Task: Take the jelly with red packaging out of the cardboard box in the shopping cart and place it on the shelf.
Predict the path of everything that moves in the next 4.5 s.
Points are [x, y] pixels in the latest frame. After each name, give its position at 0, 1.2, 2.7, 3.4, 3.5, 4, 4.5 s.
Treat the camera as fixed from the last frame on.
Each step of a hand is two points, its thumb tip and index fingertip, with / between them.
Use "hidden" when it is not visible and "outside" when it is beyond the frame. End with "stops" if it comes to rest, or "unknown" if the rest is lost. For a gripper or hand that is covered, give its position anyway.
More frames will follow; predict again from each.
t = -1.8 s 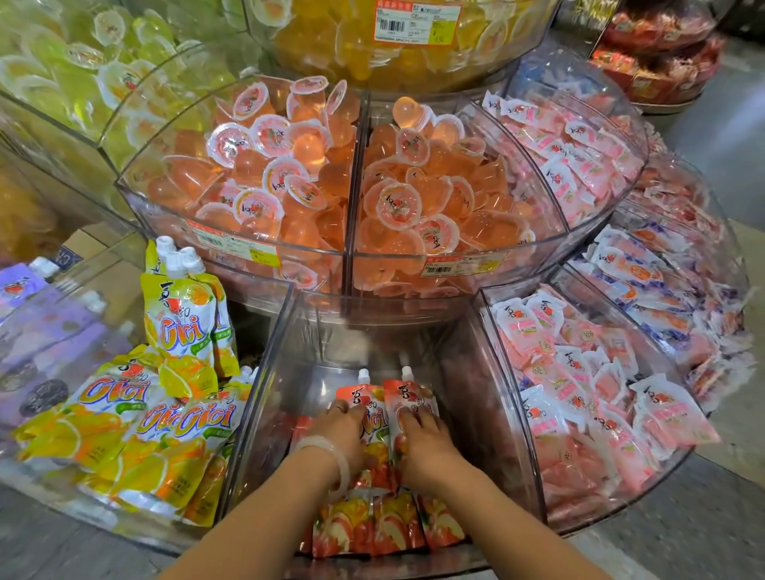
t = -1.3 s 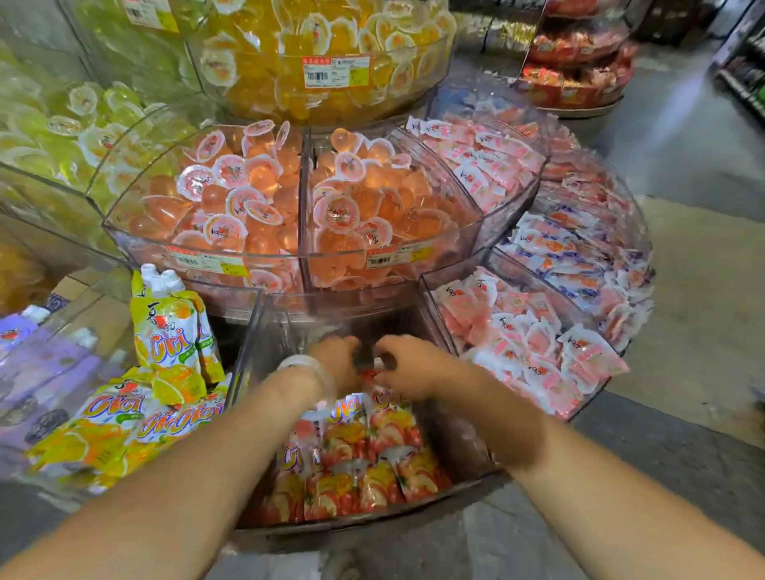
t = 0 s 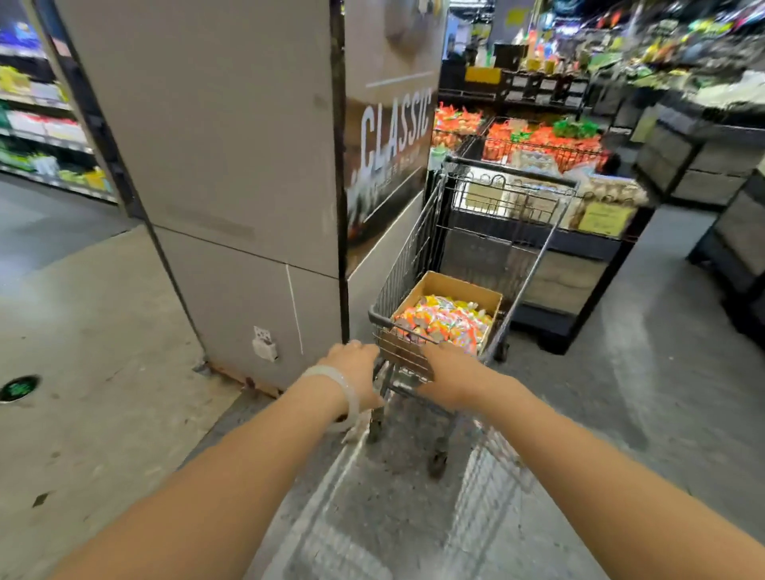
red jelly pouch: hidden hidden [422, 266] [278, 388] [237, 467] hidden hidden
red jelly pouch: hidden hidden [450, 259] [320, 340] [283, 397] hidden hidden
left hand: [385, 398]/[374, 351] [427, 308]/[419, 304] [432, 266]/[429, 257] [314, 376]/[288, 370] [284, 442]/[245, 448] unknown
right hand: [415, 386]/[422, 358] [446, 311]/[457, 308] [446, 266]/[444, 263] [322, 341]/[313, 333] [288, 401]/[272, 392] unknown

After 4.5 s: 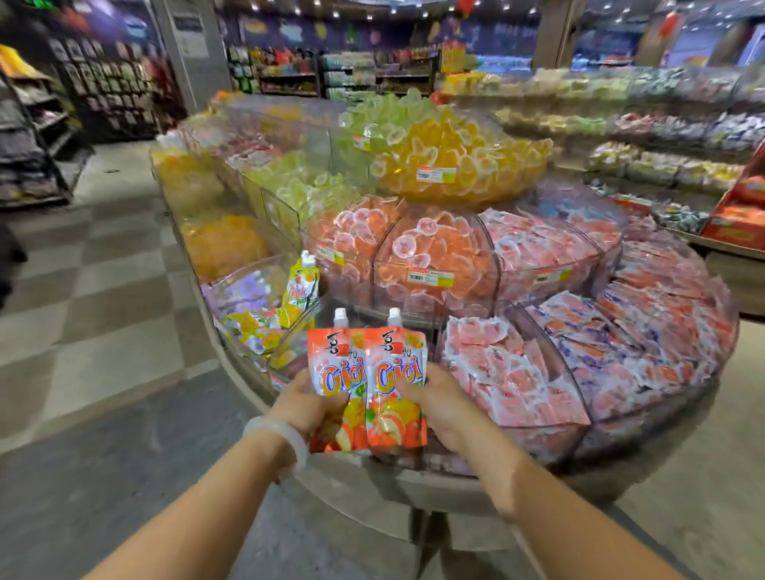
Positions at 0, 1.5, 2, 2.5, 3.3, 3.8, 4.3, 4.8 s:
red jelly pouch: [338, 389] [347, 375] hidden hidden hidden hidden hidden hidden
red jelly pouch: [396, 389] [369, 374] hidden hidden hidden hidden hidden hidden
left hand: [347, 400]/[345, 381] [329, 398]/[356, 382] [465, 362]/[490, 334] outside unknown
right hand: [390, 382]/[389, 367] [356, 383]/[374, 367] [464, 333]/[474, 318] unknown

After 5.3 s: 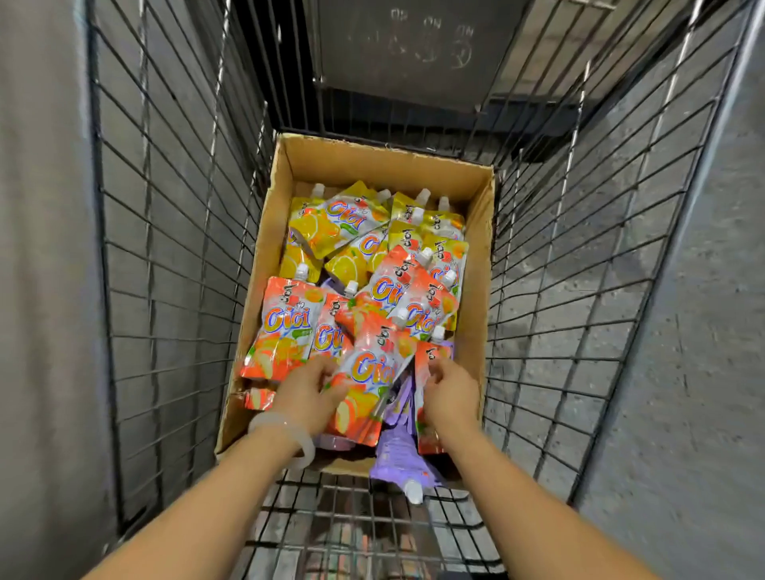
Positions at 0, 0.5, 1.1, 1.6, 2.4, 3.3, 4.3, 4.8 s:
red jelly pouch: [368, 377] [336, 357] [339, 361] [306, 346] hidden hidden hidden hidden
red jelly pouch: [433, 392] [426, 395] [412, 406] [405, 318] outside hidden hidden hidden
left hand: [346, 385]/[340, 382] [331, 381]/[314, 359] [336, 392]/[325, 379] [327, 397]/[302, 339] unknown
right hand: [437, 385]/[428, 374] [415, 387]/[436, 342] [388, 406]/[409, 396] [402, 337]/[398, 302] unknown

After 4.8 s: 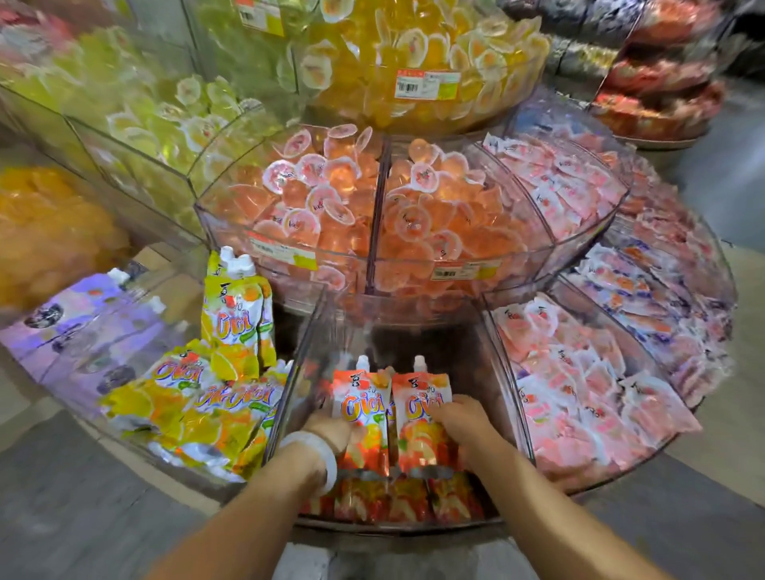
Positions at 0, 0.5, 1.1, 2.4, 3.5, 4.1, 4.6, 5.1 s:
red jelly pouch: [361, 421] [342, 453] [340, 464] [342, 473] hidden hidden hidden hidden
red jelly pouch: [423, 421] [387, 452] [388, 460] [396, 473] hidden hidden hidden hidden
left hand: [361, 432]/[344, 421] [334, 454]/[319, 430] [330, 462]/[342, 409] [420, 400]/[424, 347] unknown
right hand: [430, 416]/[426, 409] [393, 440]/[411, 423] [391, 440]/[391, 383] [433, 407]/[437, 337] unknown

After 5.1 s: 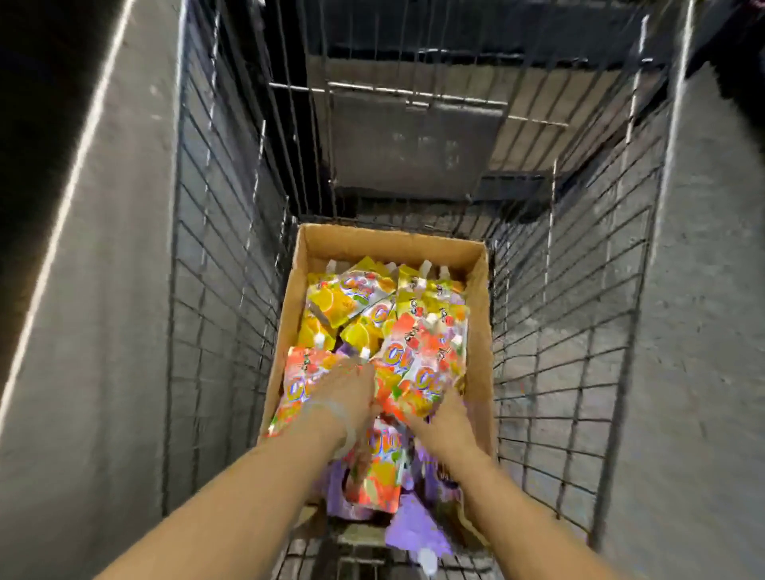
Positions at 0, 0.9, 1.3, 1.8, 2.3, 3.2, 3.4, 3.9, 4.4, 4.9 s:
red jelly pouch: [396, 359] [350, 369] [290, 453] hidden hidden hidden hidden hidden hidden hidden
red jelly pouch: [426, 380] [416, 369] [403, 401] hidden hidden hidden hidden hidden hidden hidden
left hand: [380, 397]/[367, 361] [359, 376]/[343, 361] [318, 461]/[294, 440] unknown
right hand: [393, 412]/[422, 389] [393, 364]/[422, 360] [392, 423]/[399, 386] unknown

